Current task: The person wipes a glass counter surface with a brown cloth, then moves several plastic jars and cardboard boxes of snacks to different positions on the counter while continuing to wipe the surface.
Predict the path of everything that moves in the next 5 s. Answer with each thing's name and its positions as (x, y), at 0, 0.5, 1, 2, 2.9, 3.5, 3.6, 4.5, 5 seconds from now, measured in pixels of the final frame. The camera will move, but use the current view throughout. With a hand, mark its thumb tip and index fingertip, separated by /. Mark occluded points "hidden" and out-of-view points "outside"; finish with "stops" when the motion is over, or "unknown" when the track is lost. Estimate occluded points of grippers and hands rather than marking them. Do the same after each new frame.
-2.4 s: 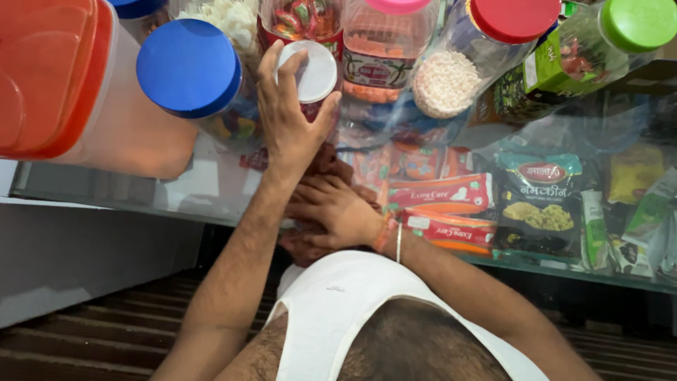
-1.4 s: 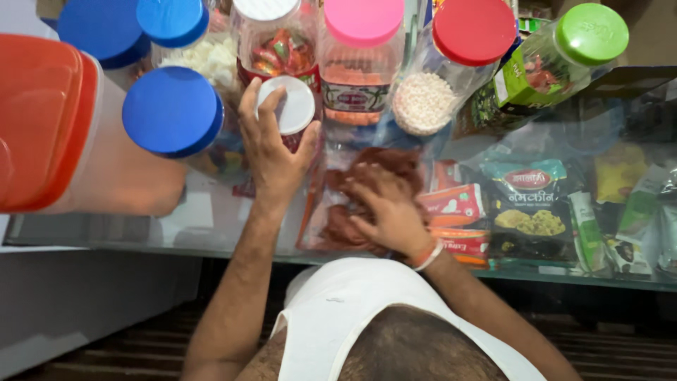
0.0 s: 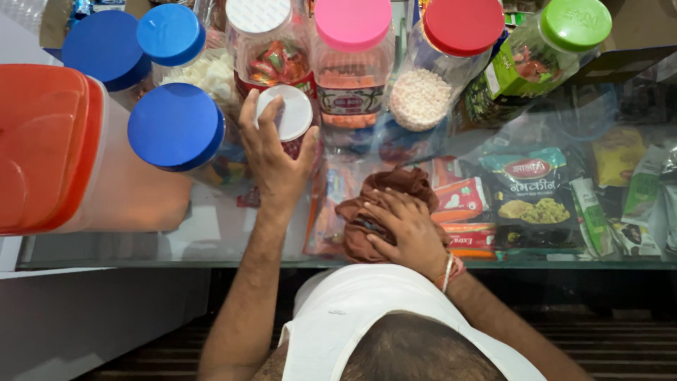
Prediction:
brown cloth: (387, 212) (498, 190) (473, 157) (451, 129) (412, 126) (429, 153) (440, 158) stops
clear jar with red lid: (442, 61) (442, 61) (442, 61) (442, 61) (442, 61) (442, 61) (442, 61) (422, 57) (337, 92)
jar with green lid and green label: (531, 61) (531, 61) (531, 61) (531, 61) (531, 61) (531, 61) (531, 61) (508, 53) (493, 61)
left hand: (315, 130)/(277, 99) (314, 134)/(274, 103) (301, 153)/(246, 139) (371, 171)/(366, 162) (381, 165)/(378, 154) (379, 163)/(374, 147) (381, 158)/(373, 141) (448, 50)/outside (364, 87)/outside
right hand: (370, 239)/(365, 205) (484, 188)/(490, 162) (456, 164)/(476, 138) (407, 170)/(415, 140) (407, 169)/(413, 143) (435, 160)/(458, 142) (460, 152)/(493, 138) (512, 40)/outside (494, 49)/(552, 12)

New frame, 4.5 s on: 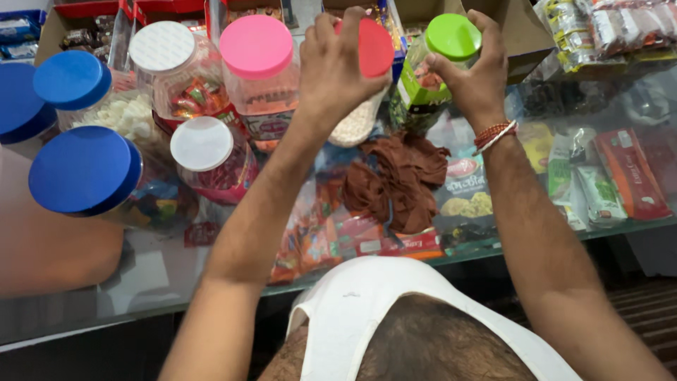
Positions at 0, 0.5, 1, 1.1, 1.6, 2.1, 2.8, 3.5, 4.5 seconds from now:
brown cloth: (397, 182) (397, 182) (397, 182) (397, 182) (397, 182) (397, 182) (399, 172) (440, 166) (478, 150)
clear jar with red lid: (358, 83) (281, 127) (256, 151) (253, 151) (244, 150) (240, 149) (296, 196) stops
jar with green lid and green label: (432, 74) (419, 87) (324, 129) (318, 129) (309, 133) (315, 134) (265, 188) stops
left hand: (380, 74)/(357, 9) (308, 118)/(250, 42) (279, 150)/(226, 86) (275, 151)/(222, 90) (264, 154)/(213, 96) (261, 161)/(192, 102) (261, 166)/(216, 133) (402, 195)/(401, 174) (418, 146)/(412, 135)
right hand: (433, 61)/(473, 17) (418, 74)/(459, 42) (300, 131)/(337, 93) (296, 134)/(332, 93) (284, 139)/(321, 94) (302, 170)/(341, 96) (375, 196)/(384, 164) (406, 176)/(416, 151) (448, 153)/(454, 138)

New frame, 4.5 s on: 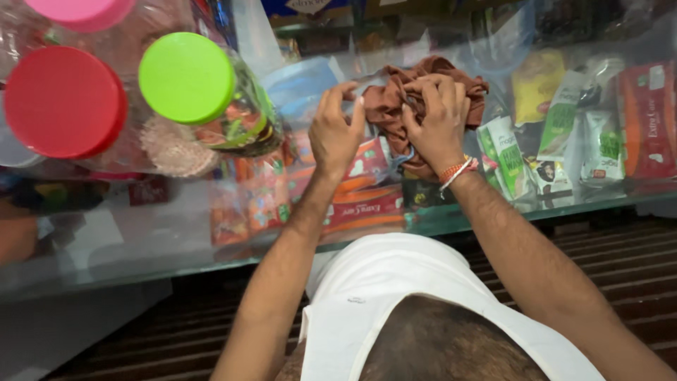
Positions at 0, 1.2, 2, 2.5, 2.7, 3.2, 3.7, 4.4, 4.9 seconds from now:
brown cloth: (423, 111) (380, 127) (373, 146) (365, 152) (368, 147) (384, 128) (457, 95) (465, 154) (462, 168)
blue cardboard box of yellow sachets: (307, 8) (307, 8) (307, 8) (307, 8) (307, 8) (258, 28) (299, 13) (307, 96) (302, 124)
left hand: (361, 100)/(353, 85) (317, 125)/(314, 115) (312, 135)/(295, 115) (310, 59)/(262, 28) (300, 54)/(259, 25) (304, 62)/(260, 51) (339, 60)/(303, 47) (340, 161)/(298, 149) (348, 186)/(297, 181)
right hand: (405, 108)/(412, 87) (357, 142)/(356, 121) (349, 150)/(349, 131) (350, 153)/(348, 135) (352, 149)/(350, 133) (388, 100)/(418, 44) (457, 53)/(483, 6) (441, 138)/(460, 111) (468, 149)/(475, 131)

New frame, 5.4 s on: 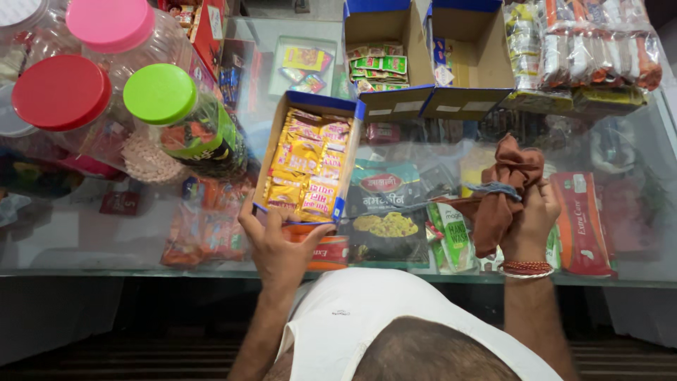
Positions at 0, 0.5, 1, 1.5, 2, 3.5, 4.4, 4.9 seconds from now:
brown cloth: (504, 193) (532, 168) (499, 63) (305, 73) (265, 35) (305, 66) (304, 77) (305, 87)
blue cardboard box of yellow sachets: (310, 161) (348, 160) (431, 154) (433, 129) stops
left hand: (332, 226)/(291, 215) (325, 227)/(301, 198) (374, 162)/(364, 130) (315, 126)/(307, 126) (315, 127)/(302, 130) (312, 123)/(301, 126) (307, 118)/(297, 123) (263, 142)/(259, 149)
right hand: (530, 177)/(520, 169) (583, 145)/(548, 123) (538, 21)/(525, 13) (307, 70)/(302, 37) (260, 88)/(256, 62) (308, 97)/(319, 56) (310, 102)/(303, 79) (311, 82)/(303, 61)

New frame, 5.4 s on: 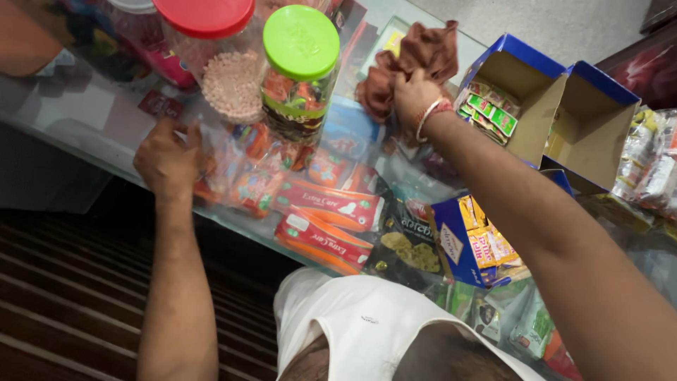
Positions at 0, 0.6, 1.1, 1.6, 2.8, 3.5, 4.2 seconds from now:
brown cloth: (410, 69) (375, 76) (357, 121) (278, 185) (153, 152) (324, 228) (348, 185)
left hand: (197, 126)/(181, 132) (199, 131)/(180, 137) (197, 130)/(180, 136) (193, 130)/(180, 141) (144, 137)/(126, 115) (348, 249)/(343, 211) (362, 179)/(356, 125)
right hand: (410, 129)/(405, 83) (365, 110)/(362, 48) (346, 182)/(337, 137) (290, 226)/(274, 204) (320, 218)/(329, 178) (342, 245)/(346, 203) (522, 237)/(557, 234)

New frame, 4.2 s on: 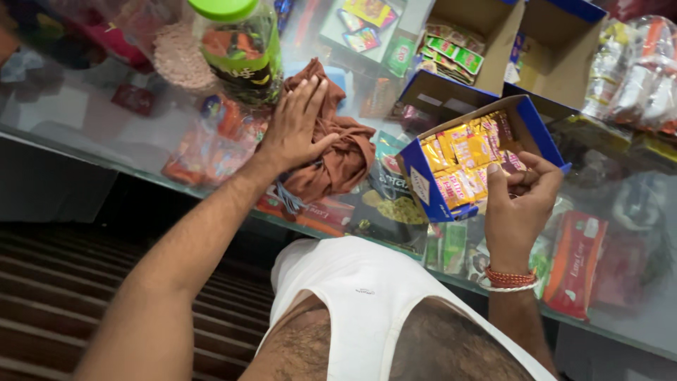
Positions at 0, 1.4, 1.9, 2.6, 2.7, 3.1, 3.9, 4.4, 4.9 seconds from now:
brown cloth: (323, 143) (342, 186) (385, 216) (528, 134) (485, 141) (436, 150) (433, 153) (478, 145) (447, 170)
blue cardboard box of yellow sachets: (478, 159) (468, 166) (461, 158) (452, 158) (456, 155) (473, 151) (472, 153) (464, 154) (475, 156)
left hand: (337, 136)/(323, 80) (356, 187)/(347, 136) (380, 209)/(386, 185) (406, 171)/(402, 107) (404, 185)/(406, 115) (406, 196)/(410, 126) (407, 198)/(414, 134) stops
right hand: (493, 165)/(524, 157) (487, 197)/(502, 180) (448, 169)/(498, 132) (513, 155)/(538, 122) (473, 165)/(481, 130) (442, 166)/(435, 130) (430, 168)/(424, 137) (493, 152)/(499, 119) (449, 183)/(450, 148)

